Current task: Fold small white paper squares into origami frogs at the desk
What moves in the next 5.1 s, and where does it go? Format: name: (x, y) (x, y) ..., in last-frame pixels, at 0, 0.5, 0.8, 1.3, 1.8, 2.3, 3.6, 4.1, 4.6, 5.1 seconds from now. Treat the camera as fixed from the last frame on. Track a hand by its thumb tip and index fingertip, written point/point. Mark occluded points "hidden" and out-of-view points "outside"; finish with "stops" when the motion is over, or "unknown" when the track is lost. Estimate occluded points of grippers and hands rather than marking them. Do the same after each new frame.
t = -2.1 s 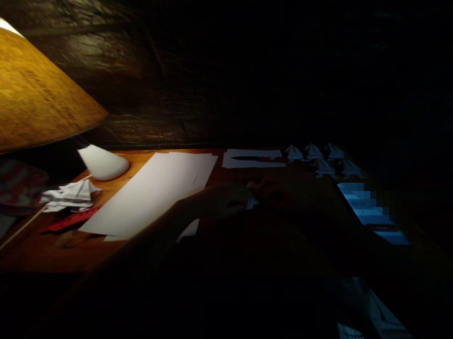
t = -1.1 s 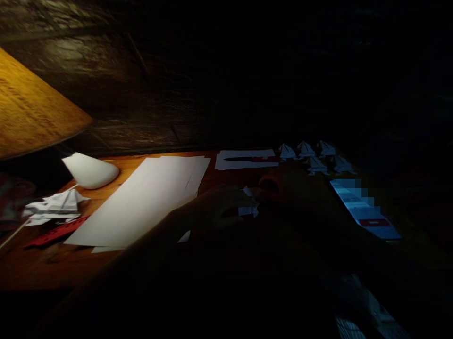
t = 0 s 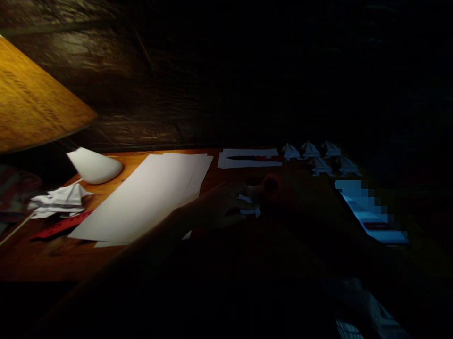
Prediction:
left hand: (245, 218)/(260, 211) (245, 217)/(260, 211) (244, 217)/(259, 210) (245, 217)/(258, 208) (246, 220)/(256, 208) (243, 221)/(256, 208) (237, 212)/(250, 206) (239, 212)/(251, 203) (239, 213)/(249, 202) (241, 212)/(252, 212)
right hand: (264, 193)/(263, 190) (258, 195)/(260, 196) (260, 199)/(257, 196) (263, 200)/(262, 203) (263, 201)/(256, 204) (262, 203)/(254, 204) (265, 206)/(255, 208) (262, 220)/(251, 206) (260, 218)/(250, 206) (270, 206)/(257, 214)

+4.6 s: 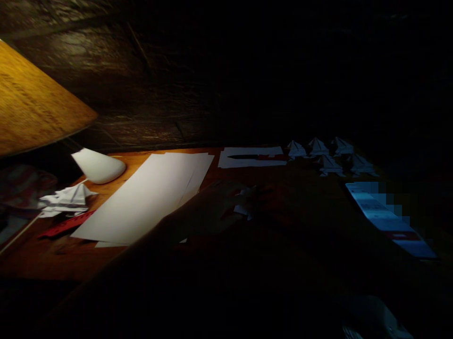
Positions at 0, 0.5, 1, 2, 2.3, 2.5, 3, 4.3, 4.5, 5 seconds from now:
partly folded white origami frog: (244, 204) (246, 207) (247, 208) (244, 208) (246, 209) (246, 208) (246, 207) (247, 208) (247, 207) (255, 206)
left hand: (240, 216)/(250, 204) (241, 215)/(253, 214) (241, 215)/(256, 216) (241, 216)/(252, 217) (240, 217)/(254, 215) (239, 216)/(254, 212) (239, 216)/(254, 213) (244, 219)/(252, 203) (243, 213)/(252, 202) (247, 208)/(257, 209)
right hand: (261, 222)/(251, 208) (272, 209)/(258, 218) (277, 209)/(267, 214) (278, 209)/(270, 215) (278, 205)/(269, 209) (275, 203)/(265, 206) (267, 205)/(257, 205) (257, 218)/(252, 197) (264, 219)/(256, 199) (272, 210)/(261, 202)

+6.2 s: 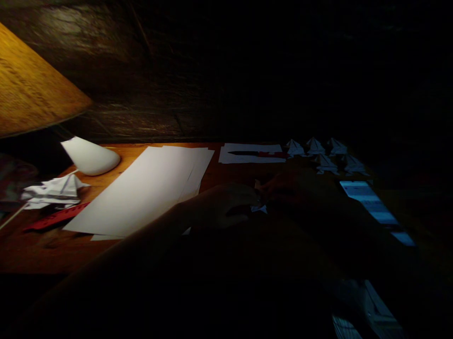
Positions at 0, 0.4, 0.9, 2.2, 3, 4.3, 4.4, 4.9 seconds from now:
left hand: (246, 218)/(262, 207) (248, 219)/(265, 203) (246, 219)/(264, 207) (245, 219)/(270, 214) (246, 219)/(268, 213) (252, 226)/(269, 214) stops
right hand: (272, 198)/(263, 197) (281, 200)/(264, 196) (272, 193)/(264, 194) (269, 185)/(271, 189) stops

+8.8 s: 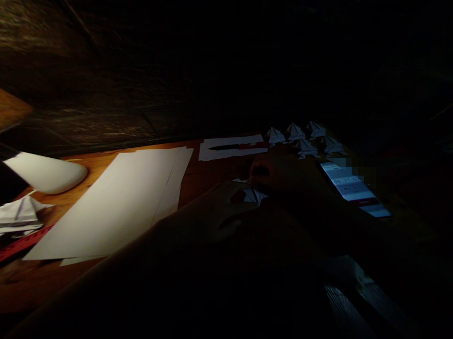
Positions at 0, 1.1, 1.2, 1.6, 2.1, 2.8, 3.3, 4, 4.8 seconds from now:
right hand: (252, 179)/(252, 179) (251, 179)/(252, 174) (251, 179)/(253, 173) (251, 179)/(253, 174) (252, 177)/(250, 173) (254, 182)/(250, 172) (252, 179)/(251, 171) (250, 178)/(249, 170) (253, 183)/(246, 171)

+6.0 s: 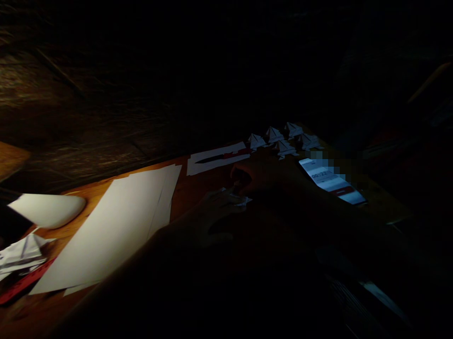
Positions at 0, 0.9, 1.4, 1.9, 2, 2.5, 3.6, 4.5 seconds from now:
partly folded white origami frog: (239, 199) (240, 199) (241, 199) (242, 199) (241, 199) (238, 200) (239, 198) (231, 194)
left hand: (234, 238)/(248, 210) (237, 240)/(248, 213) (237, 240)/(250, 213) (237, 240)/(250, 213) (238, 240)/(250, 213) (234, 242)/(248, 214) (235, 241)/(248, 210) (231, 227)/(242, 203)
right hand: (241, 195)/(233, 180) (239, 187)/(233, 178) (239, 184)/(236, 178) stops

